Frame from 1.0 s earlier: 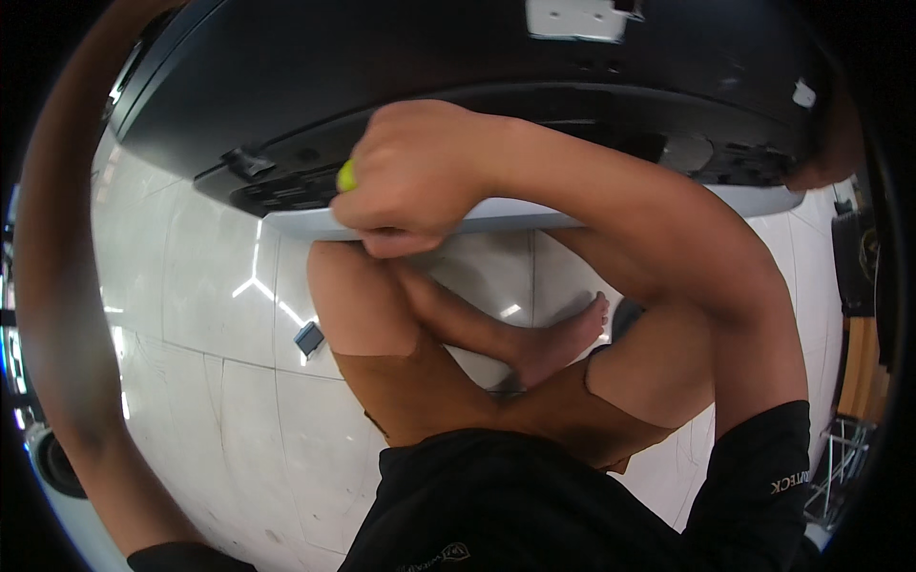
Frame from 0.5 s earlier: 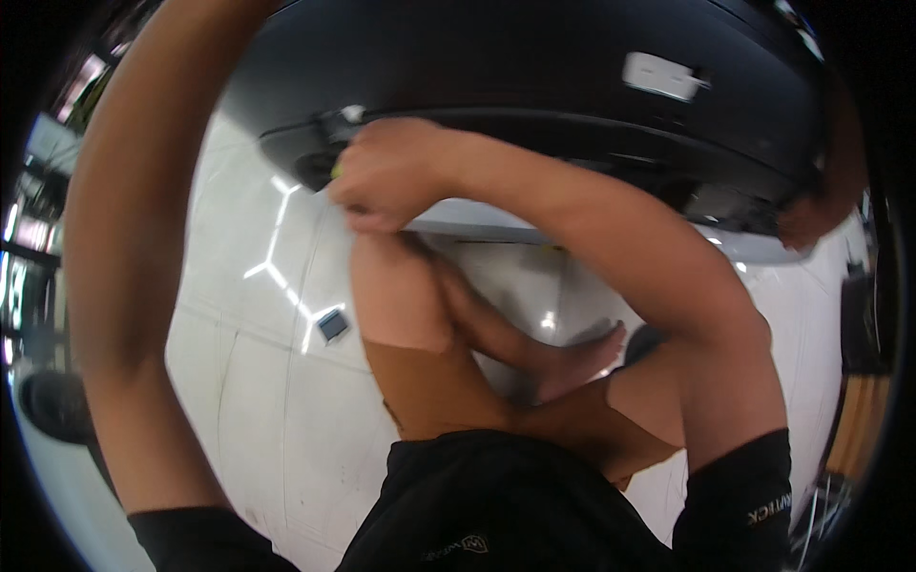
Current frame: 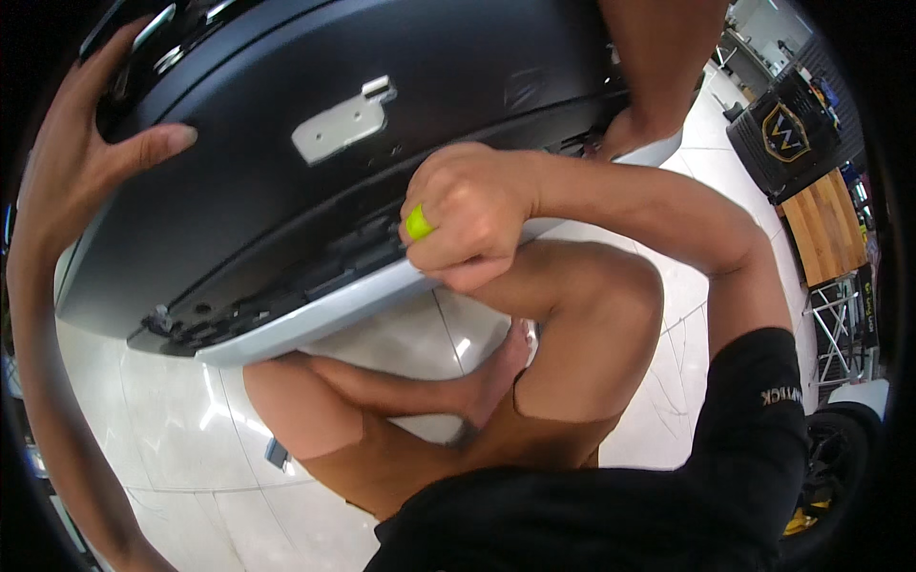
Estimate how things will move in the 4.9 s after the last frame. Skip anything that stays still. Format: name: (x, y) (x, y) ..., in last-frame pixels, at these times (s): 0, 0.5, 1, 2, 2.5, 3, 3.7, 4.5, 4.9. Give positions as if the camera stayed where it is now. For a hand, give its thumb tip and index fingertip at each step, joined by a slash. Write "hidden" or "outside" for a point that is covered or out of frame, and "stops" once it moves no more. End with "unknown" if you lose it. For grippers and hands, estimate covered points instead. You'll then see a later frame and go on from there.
black car front bumper with silver trim: (365, 164) (210, 225) (185, 225) (193, 180) (166, 257) (171, 261) (228, 198) (201, 235) (229, 200)
small neon yellow-green tool: (418, 222) (314, 58) hidden hidden hidden hidden hidden hidden hidden
left hand: (156, 154)/(130, 39) (161, 129)/(150, 39) (248, 65)/(207, 12) (184, 309)/(138, 292) (95, 445)/(74, 431) (111, 399)/(94, 376) (109, 362)/(104, 346) (187, 365)/(199, 331) (173, 349)/(184, 319)
right hand: (431, 282)/(456, 257) (134, 105)/(131, 55) outside (53, 195)/(107, 109) (59, 176)/(102, 110) (65, 166)/(90, 112) (159, 21)/outside outside unknown

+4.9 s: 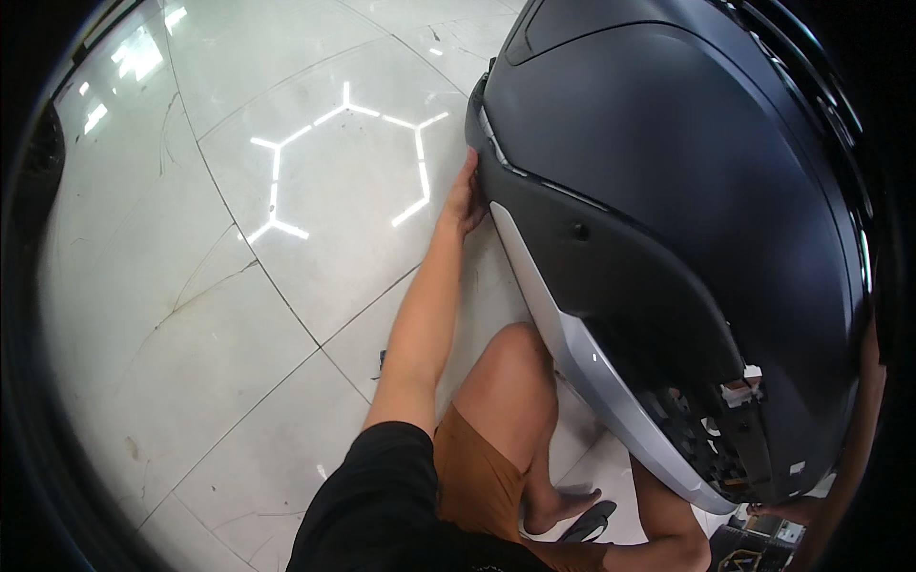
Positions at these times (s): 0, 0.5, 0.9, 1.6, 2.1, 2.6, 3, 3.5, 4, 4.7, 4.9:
black car front bumper with silver trim: (680, 236) (653, 194) (672, 187) (661, 162) (602, 130) (588, 121) (588, 131) (573, 133) (588, 144) (592, 145) (603, 149)
left hand: (460, 148)/(489, 149) (479, 116)/(480, 124) (490, 122)/(516, 128) (509, 125)/(527, 126) (499, 125)/(515, 126) (500, 117)/(504, 121) (496, 102)/(496, 106) (491, 93)/(494, 93) (493, 109)/(502, 116) (534, 160)/(535, 179) (538, 161)/(536, 176)

